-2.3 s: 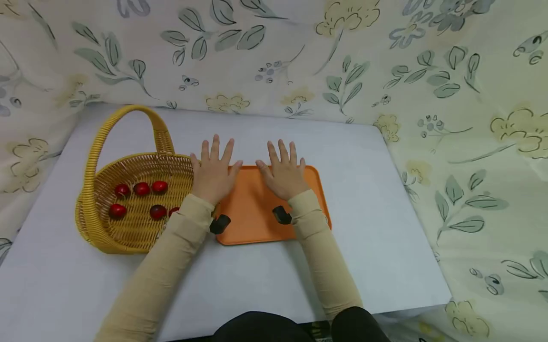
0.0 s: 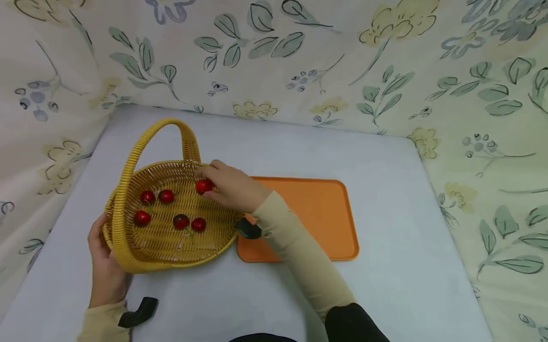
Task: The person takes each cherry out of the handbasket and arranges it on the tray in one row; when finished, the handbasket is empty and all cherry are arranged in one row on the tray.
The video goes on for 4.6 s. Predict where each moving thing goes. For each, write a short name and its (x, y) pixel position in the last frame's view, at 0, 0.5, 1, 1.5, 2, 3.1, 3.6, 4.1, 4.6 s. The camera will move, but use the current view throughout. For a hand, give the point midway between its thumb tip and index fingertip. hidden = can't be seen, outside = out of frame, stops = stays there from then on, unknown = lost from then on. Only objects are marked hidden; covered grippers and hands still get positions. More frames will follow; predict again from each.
red cherry: (203, 186) (261, 196) (249, 196) stops
red cherry: (199, 224) (199, 224) (199, 224) (199, 224) (199, 224) (194, 223) (194, 223) (229, 191) (268, 189)
right hand: (198, 187) (261, 199) (246, 196) (245, 195) (246, 196) (190, 225) (192, 226) (223, 195) (264, 190)

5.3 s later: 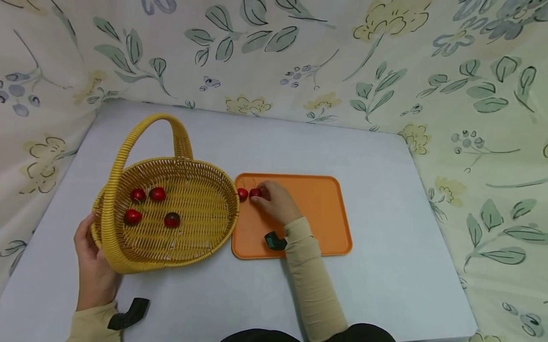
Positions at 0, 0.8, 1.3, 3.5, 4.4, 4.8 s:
dark red cherry: (172, 220) (172, 220) (172, 220) (276, 188) (270, 195) (268, 195)
left hand: (101, 224) (101, 224) (101, 225) (100, 199) stops
right hand: (253, 195) (253, 194) (246, 188) (276, 188) (268, 195) (267, 195)

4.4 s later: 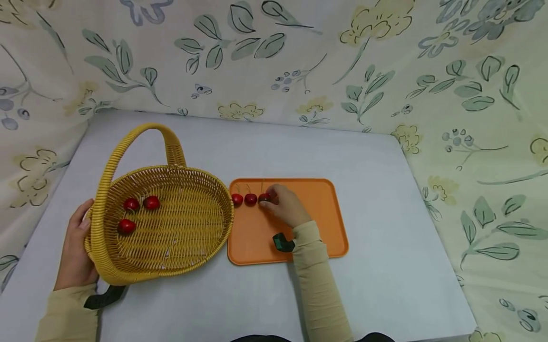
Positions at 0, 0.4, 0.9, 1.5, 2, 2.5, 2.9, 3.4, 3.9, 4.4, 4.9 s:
red cherry: (151, 202) (151, 202) (151, 202) (151, 202) (151, 202) (150, 201) (150, 200) (150, 198) (242, 184) (285, 197) (277, 199)
right hand: (262, 199) (261, 199) (261, 199) (261, 198) (222, 185) (136, 208) (138, 208) (140, 198) (236, 186) (285, 197) (276, 200)

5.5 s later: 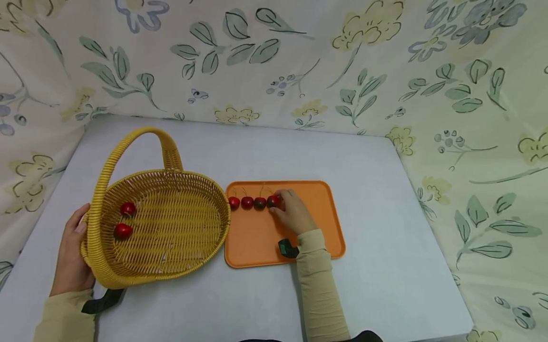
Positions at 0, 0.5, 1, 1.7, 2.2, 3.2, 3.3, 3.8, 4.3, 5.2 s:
red cherry: (128, 209) (128, 209) (128, 209) (122, 197) (143, 196) (288, 195) (288, 199) (285, 203) stops
right hand: (271, 203) (269, 198) (170, 202) (118, 215) (137, 200) (286, 195) (286, 200) (283, 204) (284, 203) (260, 193)

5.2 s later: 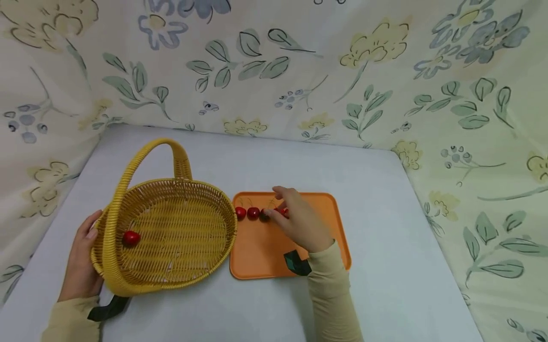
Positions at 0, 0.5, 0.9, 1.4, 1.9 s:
red cherry: (131, 238) (131, 238) (131, 241) (130, 251) (182, 217)
right hand: (267, 203) (141, 240) (128, 243) (123, 252) (174, 223)

